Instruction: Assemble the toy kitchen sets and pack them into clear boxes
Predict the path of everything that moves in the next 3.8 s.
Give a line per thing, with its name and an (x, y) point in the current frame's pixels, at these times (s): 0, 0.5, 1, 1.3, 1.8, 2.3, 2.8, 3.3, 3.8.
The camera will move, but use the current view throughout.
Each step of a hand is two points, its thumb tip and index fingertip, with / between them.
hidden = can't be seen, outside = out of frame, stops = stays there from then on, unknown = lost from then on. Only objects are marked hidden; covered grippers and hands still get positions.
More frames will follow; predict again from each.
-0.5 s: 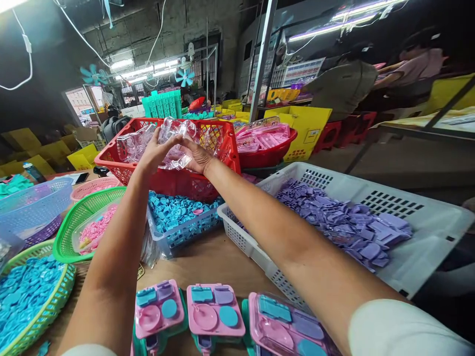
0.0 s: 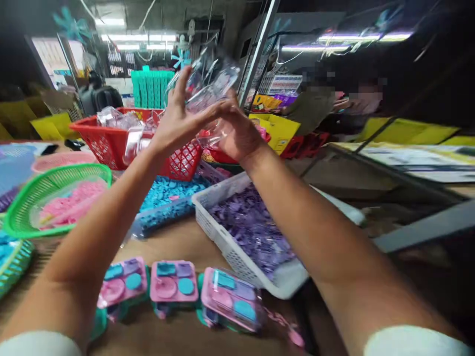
bunch of clear plastic lids: (210, 91) (277, 206) (254, 231) stops
pink and teal toy kitchen: (174, 286) (174, 286) (174, 286) (174, 286) (174, 286) (180, 284) (184, 321) (183, 325) (191, 334)
clear plastic lid: hidden hidden (273, 238) (247, 282) (225, 287) (258, 301) (247, 323) outside outside
left hand: (224, 104)/(195, 61) (284, 228)/(261, 186) (275, 218)/(249, 199) (248, 267)/(239, 248) (226, 314)/(235, 262) (193, 294)/(199, 252) (191, 324)/(177, 278) outside/(172, 292) outside/(176, 304)
right hand: (216, 101)/(200, 94) (278, 214)/(277, 191) (259, 229)/(300, 178) (241, 255)/(240, 215) outside/(211, 272) (249, 327)/(240, 271) outside/(243, 296) outside outside

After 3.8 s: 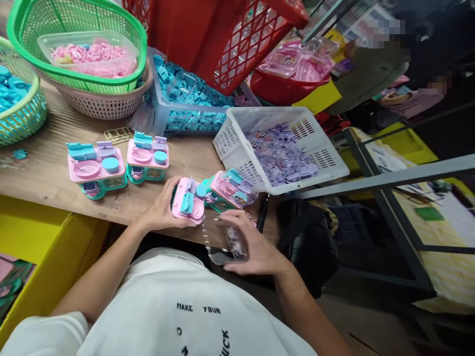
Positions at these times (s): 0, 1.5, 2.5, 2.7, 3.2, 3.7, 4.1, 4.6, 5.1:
pink and teal toy kitchen: (189, 201) (204, 212) (205, 213) (205, 213) (205, 213) (206, 214) (206, 213) (200, 208) (192, 210)
clear plastic lid: (224, 240) (216, 212) (214, 213) (214, 212) (208, 210) (211, 212) (208, 210) (207, 209) (198, 209)
left hand: (197, 226)/(188, 178) (210, 238)/(194, 187) (209, 236)/(195, 189) (209, 236)/(195, 189) (210, 236)/(196, 190) (209, 238)/(196, 190) (209, 237)/(195, 190) (205, 231)/(193, 187) (201, 229)/(191, 188)
right hand: (222, 263)/(221, 217) (202, 232)/(193, 194) (202, 233)/(189, 196) (203, 232)/(187, 195) (204, 230)/(178, 196) (205, 230)/(184, 194) (204, 230)/(177, 195) (202, 229)/(188, 190) (201, 229)/(175, 195)

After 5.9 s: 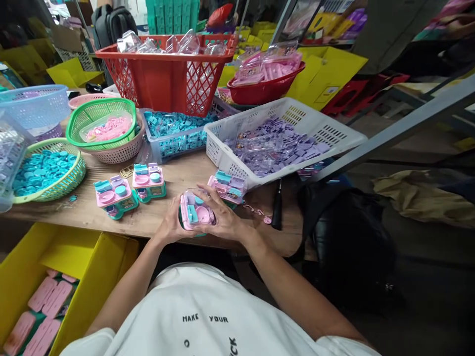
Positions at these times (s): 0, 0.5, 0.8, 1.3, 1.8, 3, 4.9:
pink and teal toy kitchen: (226, 189) (226, 189) (218, 186) (200, 163) stops
pink and teal toy kitchen: (196, 213) (183, 189) (185, 171) (172, 151) (171, 161) stops
pink and teal toy kitchen: (149, 182) (149, 182) (149, 182) (149, 182) (149, 182) (149, 182) (165, 197)
clear plastic lid: (198, 209) (183, 182) (185, 164) (173, 145) (172, 155) stops
clear plastic lid: hidden hidden hidden hidden hidden (187, 216) (197, 224)
left hand: (201, 231)/(188, 191) (184, 211)/(164, 193) (185, 192)/(173, 178) (182, 174)/(184, 163) (173, 157)/(167, 149) (179, 221)/(180, 218) (170, 206)/(157, 179)
right hand: (194, 228)/(190, 191) (218, 212)/(223, 199) (216, 206)/(228, 194) (242, 147)/(241, 127) (243, 146)/(244, 141) (202, 222)/(202, 215) (199, 245)/(185, 205)

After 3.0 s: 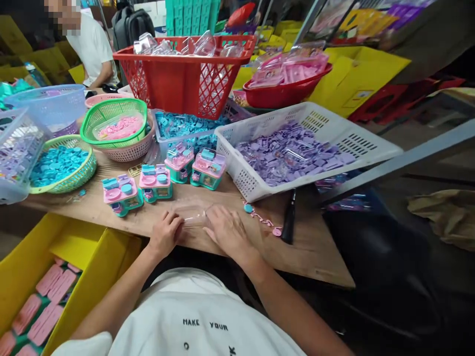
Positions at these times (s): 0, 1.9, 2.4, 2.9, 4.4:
pink and teal toy kitchen: (156, 183) (170, 199) (161, 201) (148, 210) (143, 208)
clear plastic lid: (191, 220) (199, 230) (187, 202) (175, 190) (165, 195)
left hand: (181, 224)/(183, 221) (174, 208)/(163, 180) (173, 209)/(173, 187) (170, 190)/(178, 189) (146, 204)/(163, 180)
right hand: (205, 228)/(206, 220) (199, 251)/(189, 208) (188, 202)/(188, 176) unknown

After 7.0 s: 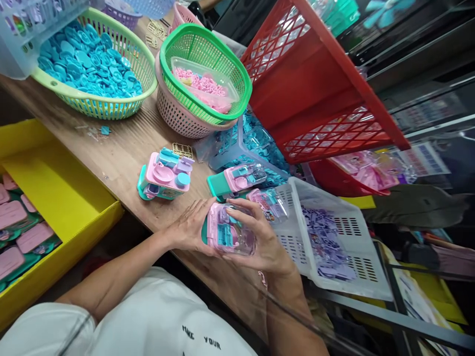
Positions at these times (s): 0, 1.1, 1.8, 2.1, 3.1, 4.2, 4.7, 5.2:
pink and teal toy kitchen: (220, 227) (221, 229) (215, 195) (217, 188) stops
pink and teal toy kitchen: (165, 175) (165, 175) (165, 175) (165, 175) (235, 244) (234, 246) (241, 251) (248, 261)
clear plastic lid: (236, 230) (234, 228) (223, 194) (231, 186) stops
clear plastic lid: hidden hidden (266, 240) (257, 233) (259, 261) (258, 257) (263, 262) (270, 268)
left hand: (221, 259)/(221, 199) (223, 257)/(225, 204) (214, 225)/(209, 187) unknown
right hand: (221, 253)/(226, 211) (224, 248)/(212, 206) (210, 223)/(240, 182) (243, 234)/(257, 219) (242, 272)/(260, 248) (248, 275)/(259, 239) unknown

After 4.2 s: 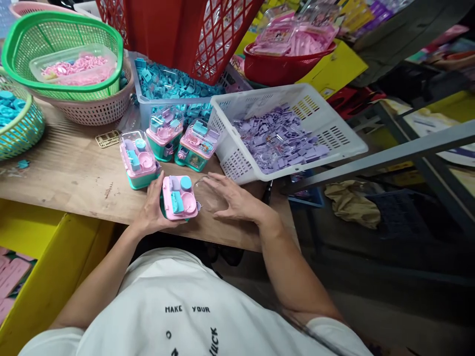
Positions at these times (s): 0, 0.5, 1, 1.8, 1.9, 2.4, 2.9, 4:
pink and teal toy kitchen: (179, 199) (185, 199) (196, 203) (198, 202) (197, 203) (197, 205) (195, 204) (190, 200)
clear plastic lid: (210, 195) (203, 197) (193, 200) (193, 197) (194, 196) (196, 201) (192, 199) (196, 199)
left hand: (185, 221)/(166, 171) (194, 224)/(173, 174) (205, 227)/(185, 180) (206, 225)/(187, 180) (205, 225)/(187, 180) (205, 226)/(185, 181) (204, 224)/(185, 181) (202, 223)/(183, 178)

